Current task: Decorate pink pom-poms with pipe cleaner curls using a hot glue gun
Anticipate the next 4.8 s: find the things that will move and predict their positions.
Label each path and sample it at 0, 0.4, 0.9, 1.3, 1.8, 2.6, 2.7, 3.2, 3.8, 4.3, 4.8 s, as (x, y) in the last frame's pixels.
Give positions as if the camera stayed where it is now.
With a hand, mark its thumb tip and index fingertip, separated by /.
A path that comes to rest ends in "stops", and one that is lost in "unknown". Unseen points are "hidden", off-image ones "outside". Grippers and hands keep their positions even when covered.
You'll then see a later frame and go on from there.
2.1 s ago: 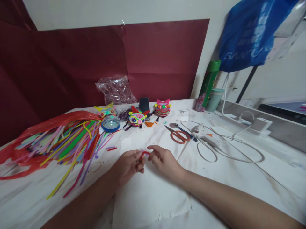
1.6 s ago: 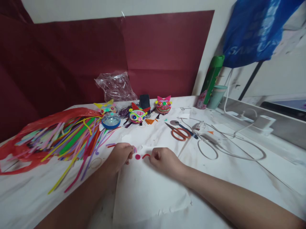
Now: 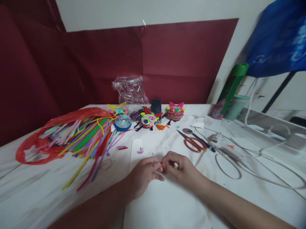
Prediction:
short red pipe cleaner curl: (162, 163) (158, 162) (162, 156) (171, 157) (171, 158) (170, 160) (170, 160) (170, 160) (171, 159) (177, 161) (160, 159)
left hand: (162, 164)/(159, 170) (159, 162)/(158, 171) (156, 159)/(157, 172) (165, 177)/(162, 185) (165, 181)/(163, 188) (166, 183)/(165, 189) (166, 183)/(165, 189) (166, 182)/(165, 190) (166, 182)/(165, 189) (165, 180)/(165, 186) (161, 162)/(156, 169)
right hand: (163, 164)/(163, 171) (159, 163)/(162, 171) (163, 156)/(165, 165) (177, 155)/(178, 161) (175, 161)/(170, 160) (174, 163)/(167, 164) (174, 163)/(168, 163) (187, 135)/(182, 133) (169, 164)/(169, 163) (175, 162)/(174, 162) (165, 151)/(165, 151)

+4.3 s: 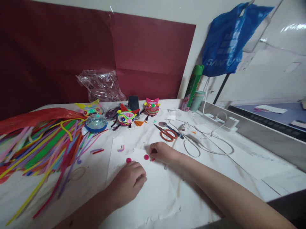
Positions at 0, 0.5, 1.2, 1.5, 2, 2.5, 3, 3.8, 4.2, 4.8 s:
short red pipe cleaner curl: (153, 155) (137, 157) (132, 153) (125, 155) (126, 156) (127, 157) (126, 157) (128, 151) (135, 157) (151, 153)
orange-handled scissors: (164, 133) (164, 133) (160, 131) (147, 158) (147, 163) (148, 164) (149, 164) (160, 135) (162, 136) (162, 136)
left hand: (143, 176)/(143, 181) (138, 159)/(134, 167) (133, 156)/(132, 162) (129, 157)/(130, 160) (130, 157)/(132, 161) (130, 158)/(133, 159) (130, 158)/(132, 161) (132, 154)/(133, 158) (139, 157)/(137, 166) (143, 176)/(147, 172)
right hand: (152, 156)/(151, 156) (142, 148)/(143, 147) (159, 134)/(159, 128) (142, 167)/(141, 155) (141, 180)/(141, 162) (141, 181)/(141, 165) (142, 179)/(141, 165) (162, 138)/(161, 137) (137, 156)/(138, 160) (151, 157)/(151, 157)

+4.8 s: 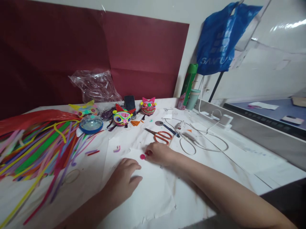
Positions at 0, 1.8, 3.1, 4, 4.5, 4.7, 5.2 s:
short red pipe cleaner curl: (147, 153) (144, 154) (151, 162) hidden hidden hidden hidden
white hot glue gun: (181, 126) (194, 117) (164, 143) (165, 155) stops
left hand: (139, 177)/(143, 172) (140, 177)/(143, 173) (144, 169)/(147, 177) (142, 176)/(144, 171) (145, 175)/(146, 169) stops
right hand: (147, 157)/(147, 157) (186, 125)/(181, 125) (164, 147)/(162, 153) (161, 157)/(161, 161) stops

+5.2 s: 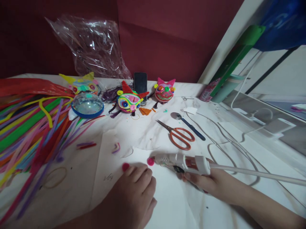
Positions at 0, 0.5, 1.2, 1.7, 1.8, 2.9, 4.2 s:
white hot glue gun: (184, 163) (185, 164) (189, 161) (191, 167) (190, 167) (191, 168) (189, 178)
right hand: (185, 172)/(186, 180) (185, 172)/(186, 180) (191, 172)/(189, 179) (192, 179)/(188, 179) (192, 178)/(186, 177) (194, 178)/(189, 178) (195, 188)/(196, 195)

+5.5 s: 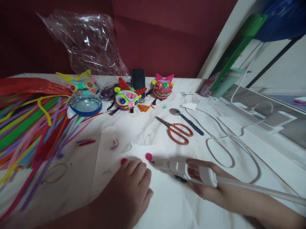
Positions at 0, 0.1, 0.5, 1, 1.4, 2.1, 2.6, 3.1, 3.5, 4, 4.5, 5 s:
short red pipe cleaner curl: hidden hidden hidden hidden hidden (138, 170) (155, 156) (151, 157) stops
white hot glue gun: (185, 170) (185, 171) (192, 164) (223, 163) (196, 128) (198, 135) stops
left hand: (148, 185)/(152, 180) (148, 186)/(152, 180) (149, 186)/(152, 181) (149, 186)/(151, 182) (147, 183)/(153, 178) (128, 162)/(138, 159) (135, 167)/(143, 167) stops
right hand: (190, 180)/(192, 186) (190, 180)/(191, 186) (192, 175)/(190, 179) (227, 177)/(201, 177) (204, 139)/(199, 138) (143, 180)/(139, 178) (164, 159)/(157, 161) (158, 159)/(151, 159) (155, 159)/(149, 160) (152, 160)/(149, 160) (158, 158)/(153, 155) (151, 161)/(148, 161)

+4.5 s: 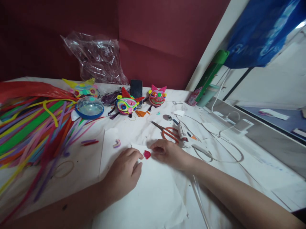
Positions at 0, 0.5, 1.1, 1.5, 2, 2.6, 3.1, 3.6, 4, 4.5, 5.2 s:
short pink pipe cleaner curl: (118, 144) (118, 144) (118, 144) (118, 144) (118, 144) (120, 136) (143, 170) (140, 171) (143, 176) (151, 173) (147, 163)
short lilac pipe cleaner curl: (119, 145) (119, 145) (119, 145) (119, 145) (119, 145) (122, 136) (140, 166) (138, 165) (137, 164) hidden hidden
left hand: (137, 162)/(143, 162) (137, 162)/(143, 162) (137, 162)/(143, 161) (148, 188)/(156, 192) (113, 139)/(113, 145) (124, 139)/(116, 145) (141, 167)/(132, 180) (133, 166)/(133, 174) (133, 168)/(131, 174) (134, 169)/(137, 172) (134, 166)/(132, 173)
right hand: (155, 155)/(151, 153) (149, 158)/(146, 157) (158, 143)/(156, 143) (166, 136)/(161, 137) (161, 142)/(157, 143) (160, 145)/(155, 147) (159, 150)/(153, 154) (150, 170)/(145, 176) (147, 176)/(144, 179) (152, 173)/(153, 177) (155, 163)/(154, 164)

